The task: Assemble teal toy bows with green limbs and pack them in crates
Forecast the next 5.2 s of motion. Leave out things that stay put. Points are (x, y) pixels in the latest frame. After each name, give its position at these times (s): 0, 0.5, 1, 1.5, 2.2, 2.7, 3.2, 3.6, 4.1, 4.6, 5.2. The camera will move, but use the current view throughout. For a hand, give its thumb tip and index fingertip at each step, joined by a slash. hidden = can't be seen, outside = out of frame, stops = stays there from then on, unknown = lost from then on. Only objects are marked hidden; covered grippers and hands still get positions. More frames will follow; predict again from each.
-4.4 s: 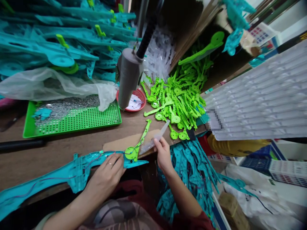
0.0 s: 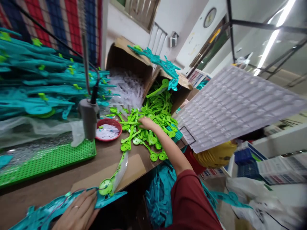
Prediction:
green limb cover with round end: (139, 132) (137, 155) (135, 158) (135, 157) (115, 171) (115, 174) (113, 175) (114, 174) (116, 170) (115, 172) (116, 169)
left hand: (89, 212)/(99, 202) (95, 207)/(99, 198) (94, 207)/(99, 198) (92, 211)/(96, 202) (90, 213)/(96, 203) (91, 212)/(95, 203) (86, 209)/(102, 193) (84, 211)/(102, 195) (82, 211)/(101, 196) (91, 209)/(104, 195) (119, 174)/(117, 180)
right hand: (137, 118)/(138, 116) (141, 155)/(140, 149) (128, 134)/(125, 130) (135, 178)/(133, 166) (103, 200)/(109, 179) (103, 206)/(108, 181) (121, 155)/(125, 151) (122, 149)/(126, 147) (124, 149)/(128, 150) (123, 145)/(126, 149) (125, 145)/(125, 148)

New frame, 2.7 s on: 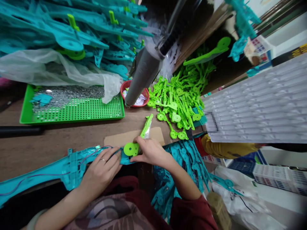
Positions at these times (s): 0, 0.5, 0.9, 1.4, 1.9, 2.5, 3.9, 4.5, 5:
green limb cover with round end: (140, 139) (139, 140) (140, 139) (141, 136) (141, 137) (142, 138) (133, 141) stops
gray electric screwdriver: (144, 72) (144, 72) (144, 72) (144, 72) (144, 72) (144, 72) (144, 78) (143, 79) (136, 95)
left hand: (121, 163)/(123, 157) (117, 160)/(129, 151) (115, 160)/(129, 152) (113, 159)/(128, 153) (122, 161)/(131, 153) (145, 140)/(141, 145) (111, 113)/(112, 108) (109, 101)/(110, 95) (130, 167)/(135, 156)
right hand: (130, 161)/(133, 143) (147, 124)/(150, 121) (149, 118)/(151, 118) (153, 119)/(154, 121) (152, 115)/(151, 119) (153, 115)/(151, 118) (130, 88)/(126, 81) (110, 81)/(115, 77) (108, 97)/(114, 93)

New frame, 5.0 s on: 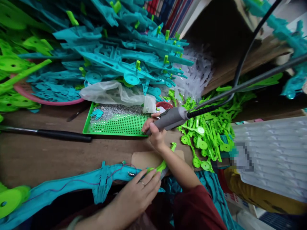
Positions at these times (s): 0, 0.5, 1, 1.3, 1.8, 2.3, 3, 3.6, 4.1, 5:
gray electric screwdriver: (169, 119) (190, 122) (207, 136) (202, 137) (157, 98) (141, 98) (214, 159) (196, 158) (148, 96) (201, 160)
left hand: (154, 193)/(159, 182) (142, 186)/(152, 174) (140, 187)/(152, 174) (140, 187)/(152, 175) (147, 179)/(154, 167) (146, 180)/(153, 169) (141, 178)/(150, 168) (141, 178)/(150, 168) (142, 178)/(150, 168) (140, 176)/(148, 167)
right hand: (150, 123)/(152, 117) (167, 122)/(169, 116) (188, 132)/(189, 132) (183, 136)/(184, 131) (134, 105)/(138, 96) (113, 104)/(121, 98) (187, 151)/(190, 144) (171, 159)/(173, 148) (123, 103)/(129, 93) (175, 154)/(175, 139)

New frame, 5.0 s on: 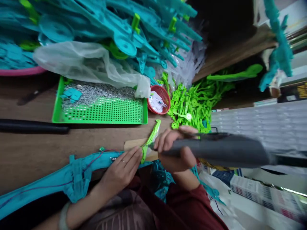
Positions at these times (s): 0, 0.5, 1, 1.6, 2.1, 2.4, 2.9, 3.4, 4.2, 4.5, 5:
gray electric screwdriver: (216, 149) (200, 180) (198, 179) (195, 177) (198, 196) (199, 197) (195, 194) (185, 117) (199, 133) stops
teal toy bow body with wire: (77, 178) (77, 178) (77, 178) (77, 178) (77, 178) (77, 178) (77, 178) (77, 178) (74, 173) (75, 171) (74, 175)
left hand: (135, 164)/(143, 155) (137, 164)/(144, 156) (138, 165)/(144, 156) (138, 165)/(145, 156) (139, 165)/(145, 157) (139, 165)/(145, 157) (138, 166)/(145, 158) (127, 190)/(131, 178) (87, 190)/(92, 179) (88, 189)/(92, 178) (78, 188)/(93, 177)
right hand: (187, 145)/(187, 129) (162, 174)/(167, 158) unknown

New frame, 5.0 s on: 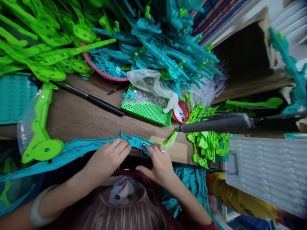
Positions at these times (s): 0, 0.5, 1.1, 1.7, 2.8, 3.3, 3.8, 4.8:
left hand: (124, 150)/(130, 149) (130, 143)/(133, 144) (134, 142)/(138, 141) (139, 142)/(141, 141) (139, 145)/(146, 140) (137, 145)/(141, 143) (135, 144)/(138, 143) (137, 148)/(143, 144)
right hand: (139, 162)/(144, 146) (142, 158)/(137, 157) (145, 156)/(138, 154) (141, 144)/(139, 144) (146, 146)/(143, 148) (148, 145)/(145, 144) (147, 144)/(146, 145) (145, 137)/(145, 140)

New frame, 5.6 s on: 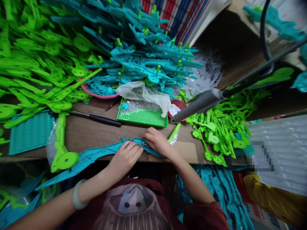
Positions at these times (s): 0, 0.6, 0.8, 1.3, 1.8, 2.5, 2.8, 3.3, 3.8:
left hand: (138, 153)/(143, 148) (141, 148)/(141, 149) stops
right hand: (144, 138)/(145, 141) (154, 148)/(152, 146) (154, 149)/(152, 148) (155, 144)/(153, 143) (154, 141)/(154, 144) (156, 144)/(155, 144) (153, 151)/(154, 151) (156, 147)/(155, 149) (154, 150)/(152, 149)

